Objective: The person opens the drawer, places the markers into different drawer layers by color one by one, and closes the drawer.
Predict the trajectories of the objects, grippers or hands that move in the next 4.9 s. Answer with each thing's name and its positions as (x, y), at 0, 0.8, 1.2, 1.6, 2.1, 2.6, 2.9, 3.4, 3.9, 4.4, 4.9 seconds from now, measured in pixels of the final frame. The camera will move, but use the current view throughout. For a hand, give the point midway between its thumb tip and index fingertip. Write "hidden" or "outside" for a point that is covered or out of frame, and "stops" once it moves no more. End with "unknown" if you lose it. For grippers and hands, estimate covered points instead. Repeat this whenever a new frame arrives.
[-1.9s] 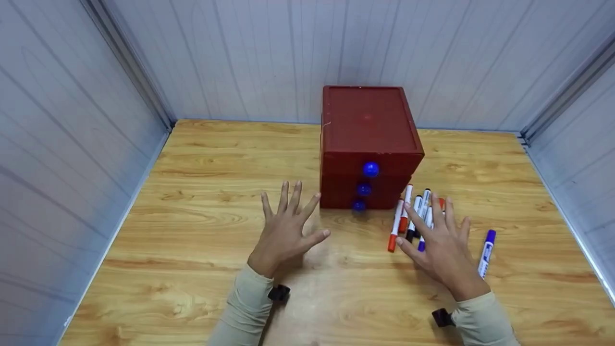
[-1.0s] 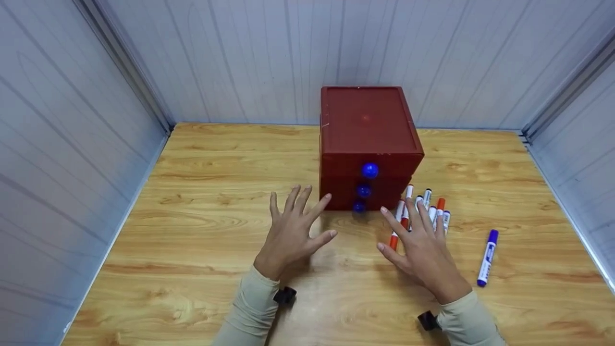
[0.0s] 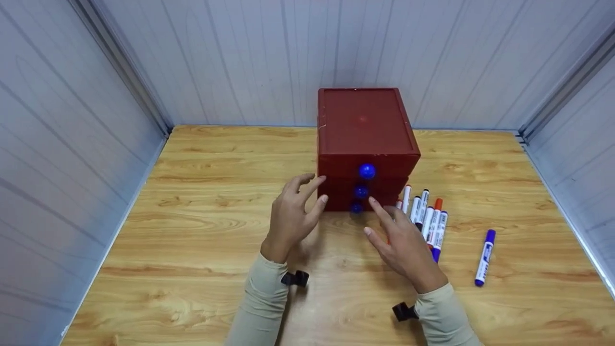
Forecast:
dark red bottom drawer with blue knob: (357, 205) (357, 205) (357, 205) (357, 204) (356, 204) (357, 205) (357, 205) (357, 209) (358, 216) (360, 222) (360, 228)
left hand: (322, 186) (325, 164) (329, 164) (329, 163) (327, 164) (323, 162) stops
right hand: (365, 213) (354, 216) (348, 216) (347, 213) (345, 213) (346, 215) (347, 217) (348, 222) (348, 233) (352, 244) (351, 256)

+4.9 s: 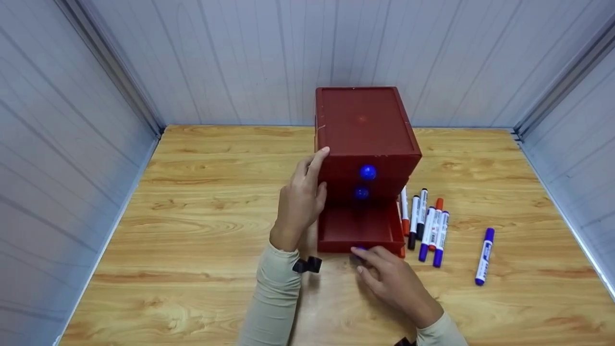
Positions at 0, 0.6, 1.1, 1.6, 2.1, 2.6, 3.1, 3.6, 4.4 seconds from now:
right hand: (352, 258) (352, 263) (352, 265) (353, 267) (352, 269) (352, 274) (355, 273) (380, 255) (414, 224)

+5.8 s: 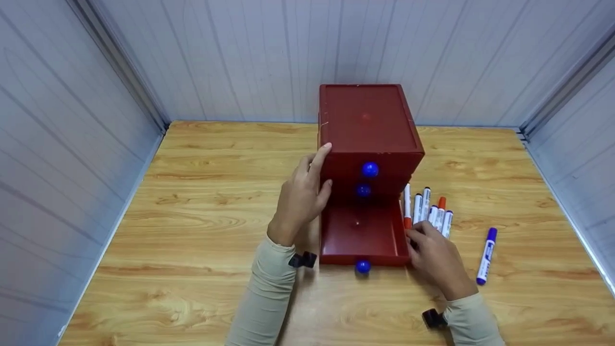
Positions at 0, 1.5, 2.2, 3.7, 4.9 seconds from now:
white marker with red cap: hidden (408, 225) (410, 225) (429, 210) (421, 193)
right hand: (399, 235) (403, 240) (407, 235) (414, 222) (403, 204)

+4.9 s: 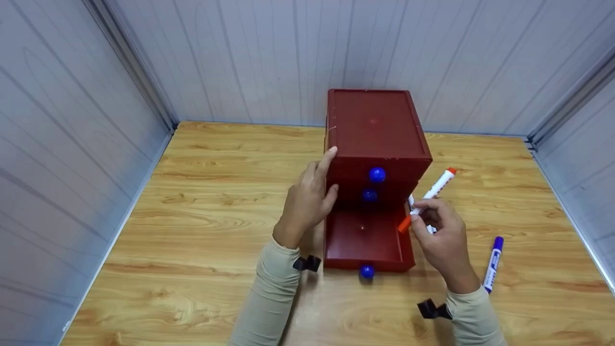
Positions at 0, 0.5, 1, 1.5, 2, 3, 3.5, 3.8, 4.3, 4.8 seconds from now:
white marker with red cap: (428, 199) (409, 206) (388, 213) (373, 219) (362, 226) (350, 232) (349, 233) (349, 233) (349, 232) (345, 238)
right hand: (410, 210) (395, 219) (377, 227) (362, 231) (350, 241) (343, 246) (341, 251) stops

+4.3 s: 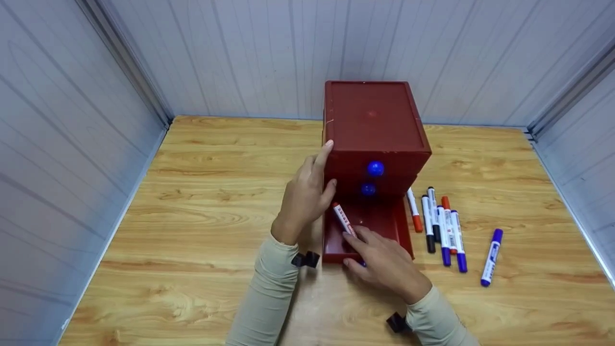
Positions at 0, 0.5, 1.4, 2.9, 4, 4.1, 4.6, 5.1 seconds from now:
right hand: (339, 246) (340, 248) (372, 232) (414, 215) (410, 219) (409, 220) (406, 226) (405, 225)

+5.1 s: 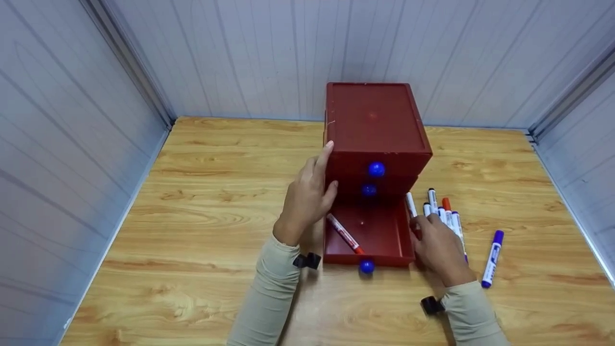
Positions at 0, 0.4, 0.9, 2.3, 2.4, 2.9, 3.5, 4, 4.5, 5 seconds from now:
white marker with red cap: (414, 214) (416, 219) (417, 216) (433, 202) (430, 202) (420, 204) (392, 211) (382, 216) (379, 222) (378, 228)
right hand: (406, 226) (408, 226) (411, 220) (422, 206) (418, 208) (408, 213) (384, 219) (374, 226) (374, 230) (373, 235)

